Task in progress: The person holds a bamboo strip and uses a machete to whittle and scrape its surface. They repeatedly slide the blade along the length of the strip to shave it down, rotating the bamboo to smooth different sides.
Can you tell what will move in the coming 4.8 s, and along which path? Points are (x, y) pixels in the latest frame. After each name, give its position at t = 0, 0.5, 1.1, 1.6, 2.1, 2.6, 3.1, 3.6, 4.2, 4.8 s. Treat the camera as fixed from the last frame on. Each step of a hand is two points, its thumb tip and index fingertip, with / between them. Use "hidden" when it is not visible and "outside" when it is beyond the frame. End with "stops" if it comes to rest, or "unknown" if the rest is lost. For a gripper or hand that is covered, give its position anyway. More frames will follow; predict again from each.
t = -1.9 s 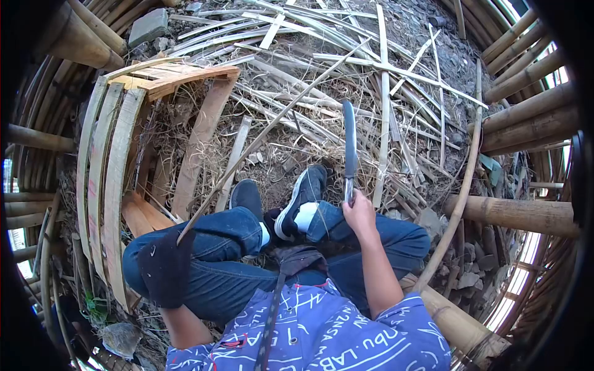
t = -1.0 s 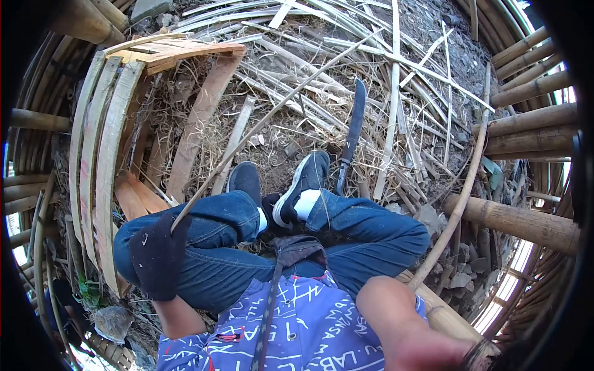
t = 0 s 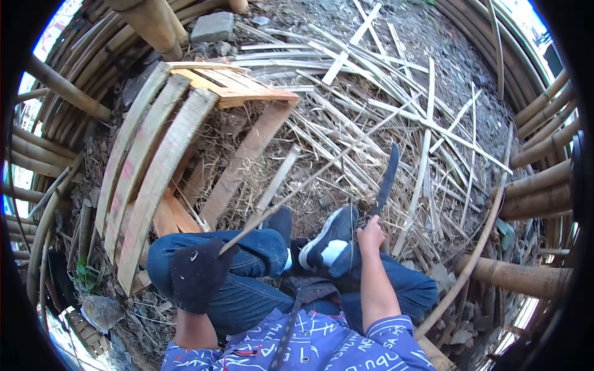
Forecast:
machete: (384, 188) (384, 193) (390, 195) (364, 182) (318, 189) (303, 206) (286, 203) (289, 205) (296, 196) (295, 189)
long bamboo strip: (320, 173) (326, 170) (331, 169) (316, 175) (295, 187) (286, 193) (282, 193) (275, 201) stops
left hand: (232, 252)/(220, 248) (233, 248)/(219, 248) (234, 247)/(218, 247) (232, 245)/(217, 246) (213, 246)/(212, 237) (221, 250)/(217, 237) (216, 244)/(214, 240) (216, 243)/(210, 232) stops
right hand: (360, 225)/(373, 216) (365, 225)/(382, 221) (382, 217)/(379, 221) (344, 240)/(352, 235) (309, 248)/(316, 252) (311, 250)/(315, 255) (309, 251)/(311, 259) (301, 253)/(302, 262) (307, 245)/(305, 245) (304, 239)/(306, 236)

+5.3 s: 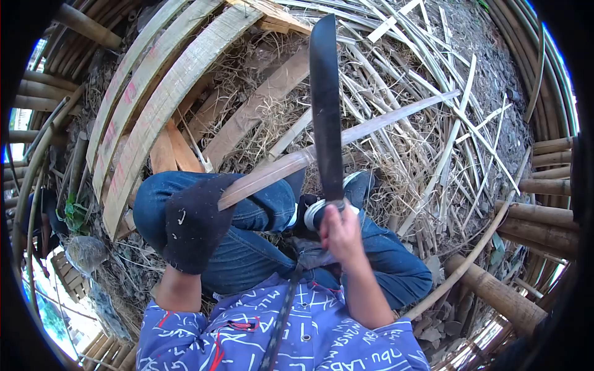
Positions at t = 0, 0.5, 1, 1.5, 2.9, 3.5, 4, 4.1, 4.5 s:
machete: (329, 141) (326, 146) (320, 161) (323, 166) (342, 145) (349, 140) (359, 140) (342, 143) (381, 137)
long bamboo strip: (313, 153) (309, 156) (305, 155) (305, 155) (307, 153) (335, 143) (332, 142) stops
left hand: (231, 190)/(229, 174) (232, 190)/(233, 175) (232, 191)/(231, 175) (230, 187)/(228, 174) (233, 190)/(229, 177) (246, 193)/(236, 179) (243, 189)/(232, 176) (238, 188)/(232, 176) (237, 188)/(232, 176)
right hand: (327, 199)/(324, 201) (323, 205)/(317, 209) (325, 221)/(322, 222) (321, 227)/(317, 227) (325, 200)/(323, 201) (341, 197)/(344, 198) (342, 190)/(337, 192) (337, 198)/(333, 198) (369, 178)/(362, 190)

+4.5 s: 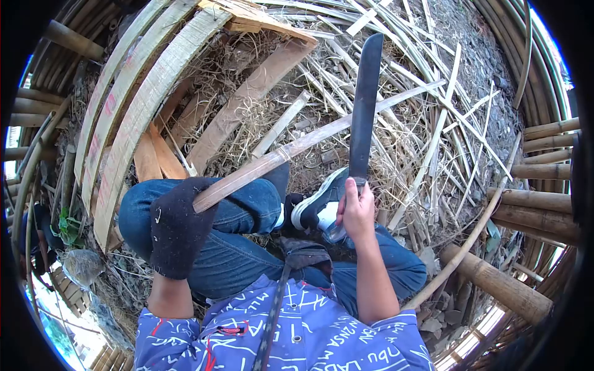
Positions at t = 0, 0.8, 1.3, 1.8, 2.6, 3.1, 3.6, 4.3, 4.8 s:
machete: (361, 132) (362, 136) (360, 138) (361, 140) (343, 153) (465, 178) (517, 186) (451, 175) (554, 195)
long bamboo strip: (305, 142) (306, 140) (305, 140) (306, 140) (316, 136) (246, 121) (206, 128) (152, 286) (496, 108)
left hand: (215, 194)/(208, 182) (213, 194)/(208, 182) (212, 192)/(207, 180) (213, 193)/(208, 181) (225, 200)/(205, 192) (58, 175)/(35, 171) unknown
right hand: (351, 174)/(345, 187) (356, 178)/(351, 190) (353, 176)/(344, 196) (353, 180)/(345, 199) (335, 201)/(331, 208) (412, 232)/(418, 232) (460, 245)/(462, 244) (392, 240)/(407, 233) (523, 246)/(530, 249)

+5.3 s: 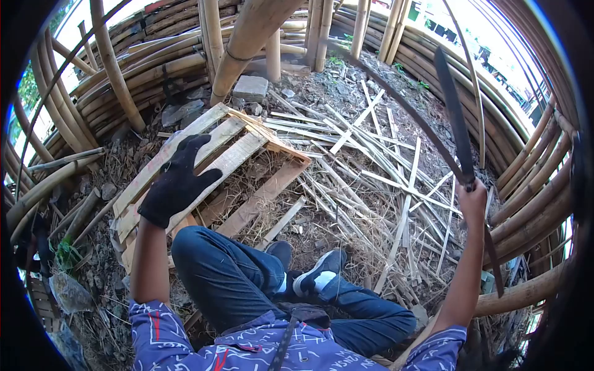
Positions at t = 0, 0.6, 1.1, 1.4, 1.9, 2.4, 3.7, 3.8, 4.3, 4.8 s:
machete: (459, 130) (482, 122) (419, 177) (386, 206) (345, 238) (371, 222) (243, 224) (235, 222) (302, 212) (276, 210)
long bamboo strip: (444, 151) (457, 143) (390, 192) (359, 209) (340, 222) (300, 192) (279, 224) (276, 224) (273, 230) (283, 228)
left hand: (216, 171)/(207, 135) (232, 198)/(226, 161) (315, 262)/(315, 230) (306, 285)/(311, 281) (282, 271)/(273, 269) (234, 262)/(226, 259) (237, 254)/(228, 251) stops
right hand: (458, 182)/(464, 185) (459, 123)/(456, 130) (397, 176)/(394, 177) (369, 200)/(370, 195) (325, 234)/(327, 223) (337, 264)/(340, 264) (273, 265)/(283, 250) (272, 264)/(280, 247) (315, 255)/(320, 253) (302, 257)/(308, 251)

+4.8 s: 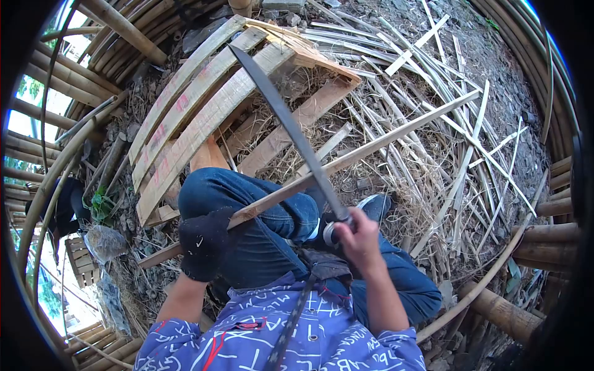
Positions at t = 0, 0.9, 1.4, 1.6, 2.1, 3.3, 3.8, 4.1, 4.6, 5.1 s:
machete: (304, 150) (337, 148) (349, 175) (340, 180) (384, 183) (372, 168) (358, 173) (387, 184) (378, 179) (345, 172)
long bamboo strip: (308, 180) (308, 179) (319, 191) (324, 197) (326, 194) (317, 189) (316, 190) (315, 190) (305, 194) (298, 197)
left hand: (246, 220)/(233, 212) (255, 210)/(234, 213) (252, 222)/(231, 218) (254, 227)/(231, 223) (248, 228)/(226, 223) (247, 224)/(229, 221) (244, 226)/(227, 223) (243, 225)/(226, 222) (246, 225)/(228, 221) (240, 226)/(227, 219)
right hand: (332, 220)/(341, 210) (349, 201)/(360, 205) (356, 222)/(364, 226) (344, 232)/(350, 237) (381, 217)/(379, 230) (374, 200)/(376, 214) (366, 214)/(372, 227) (381, 207)/(374, 224) (370, 208)/(364, 229) (348, 219)/(354, 230)

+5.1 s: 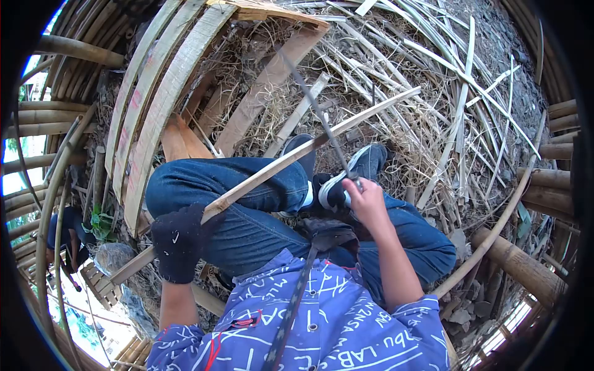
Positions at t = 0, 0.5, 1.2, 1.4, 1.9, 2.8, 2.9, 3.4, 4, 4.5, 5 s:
machete: (327, 128) (330, 126) (331, 116) (316, 121) (330, 109) (347, 124) (371, 116) (351, 126) (284, 145) (308, 145) (288, 147)
long bamboo strip: (275, 168) (279, 171) (280, 164) (281, 165) (277, 163) (283, 163) (283, 163) (265, 177) (213, 208) (205, 213) (190, 212)
left hand: (217, 215)/(201, 212) (217, 217)/(203, 214) (220, 213)/(203, 212) (218, 213)/(202, 212) (220, 213)/(203, 211) (219, 214)/(204, 213) (221, 214)/(204, 212) (219, 218)/(205, 212) (186, 238)/(172, 228) (178, 244)/(165, 230) (165, 244)/(152, 229)
right hand: (340, 181)/(349, 191) (349, 181)/(358, 188) (338, 170)/(345, 181) (336, 173)/(348, 183) (337, 158)/(345, 171) (361, 169)/(368, 182) (370, 161)/(377, 179) (359, 178)/(364, 198) (322, 210)/(335, 222) (334, 209)/(344, 224) (323, 228)/(331, 239)

